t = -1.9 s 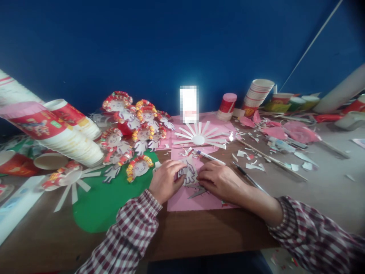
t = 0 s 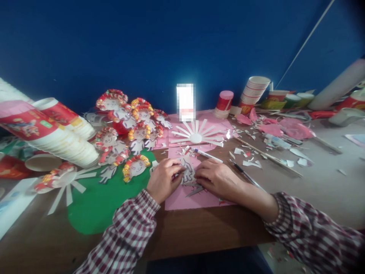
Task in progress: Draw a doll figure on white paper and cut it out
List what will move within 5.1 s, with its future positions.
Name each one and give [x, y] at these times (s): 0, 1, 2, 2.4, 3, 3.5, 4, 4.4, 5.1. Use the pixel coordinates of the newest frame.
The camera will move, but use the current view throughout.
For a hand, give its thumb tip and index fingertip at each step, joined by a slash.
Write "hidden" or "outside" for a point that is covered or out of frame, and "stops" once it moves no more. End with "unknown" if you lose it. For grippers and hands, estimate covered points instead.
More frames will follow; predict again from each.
white pen with black tip: [245, 174] [254, 183] [214, 194] [212, 171] stops
right hand: [197, 179]/[196, 179] [241, 162]/[236, 160] [197, 185]/[196, 176] [197, 176]/[196, 179] [195, 178]/[195, 180] [196, 178]/[195, 181] [196, 177]/[197, 180] [198, 174]/[198, 178] [197, 177]/[196, 180]

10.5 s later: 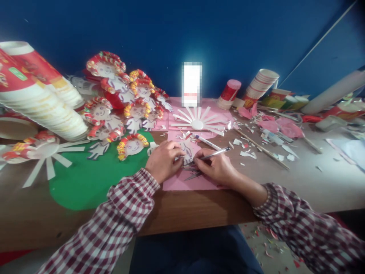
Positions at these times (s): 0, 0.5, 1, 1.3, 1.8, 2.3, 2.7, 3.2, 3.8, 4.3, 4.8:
outlined doll body cutout template: [187, 153] [187, 153] [183, 154] [181, 152] [182, 152] [180, 153] [181, 154] [181, 154] [178, 153] [173, 151] [153, 144]
white pen with black tip: [213, 155] [215, 154] [229, 145] [241, 146] [283, 155] [262, 157] [272, 153] [271, 149] [257, 150] [260, 147] [260, 147]
left hand: [181, 157]/[185, 155] [180, 158]/[185, 156] [172, 149]/[180, 145] [171, 149]/[175, 144] [172, 148]/[176, 145] [171, 155]/[172, 149] [172, 158]/[175, 153] [178, 174]/[183, 169] [175, 155]/[173, 147] [172, 141]/[167, 137] [148, 125]/[142, 121]
right hand: [197, 160]/[195, 163] [198, 160]/[196, 163] [204, 148]/[203, 152] [205, 149]/[203, 151] [219, 143]/[212, 138] [236, 139]/[226, 130] [243, 136]/[234, 128] [240, 133]/[232, 128] [239, 138]/[231, 130] [242, 138]/[233, 131] [241, 138]/[233, 132]

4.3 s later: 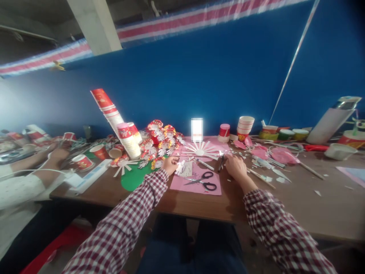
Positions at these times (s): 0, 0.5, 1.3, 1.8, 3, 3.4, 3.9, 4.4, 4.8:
outlined doll body cutout template: [180, 167] [169, 162] hidden hidden hidden hidden hidden [170, 161] [170, 161]
small white paper piece: [186, 169] [186, 169] [187, 169] [187, 169] [186, 165] [182, 155] [184, 153] stops
black-handled scissors: [201, 180] [201, 180] [201, 181] [201, 180] [206, 175] [208, 164] [212, 155] [209, 156] [199, 152]
left hand: [180, 160]/[178, 159] [168, 151]/[166, 149] [184, 167]/[180, 164] [187, 173]/[182, 164] [182, 169]/[183, 157] [185, 160]/[184, 157] [186, 157]/[185, 154] stops
right hand: [229, 160]/[224, 156] [229, 160]/[225, 157] [201, 175]/[203, 173] [204, 183]/[203, 176] [212, 177]/[207, 173] [214, 164]/[210, 161] [214, 159]/[212, 159] [212, 160]/[209, 157] [197, 154]/[196, 151]

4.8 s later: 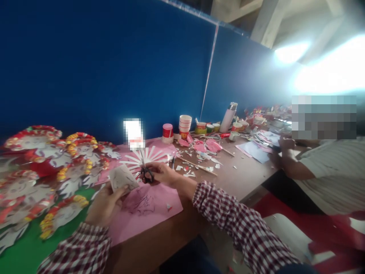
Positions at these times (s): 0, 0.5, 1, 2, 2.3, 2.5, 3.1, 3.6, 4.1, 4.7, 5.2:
small white paper piece: [123, 180] [116, 179] [112, 181] [110, 185] [111, 185] [111, 184] [112, 181] [112, 181] [113, 179] stops
black-handled scissors: [144, 168] [143, 184] [140, 191] stops
left hand: [129, 185]/[126, 178] [123, 183]/[119, 178] [120, 183]/[116, 179] [119, 184]/[119, 184] [120, 185]/[121, 183] [120, 185]/[120, 182] [118, 185]/[117, 182] [120, 186]/[118, 182] [122, 184]/[120, 181] [119, 184]/[117, 180] [120, 184]/[117, 180]
right hand: [143, 174]/[139, 169] [139, 191]/[139, 179] [138, 200]/[137, 188] [138, 200]/[135, 190] [138, 201]/[134, 190] [138, 201]/[134, 191] [138, 202]/[134, 193] [139, 202]/[135, 194] [139, 201]/[135, 194] [138, 202]/[135, 193] [136, 203]/[135, 195]

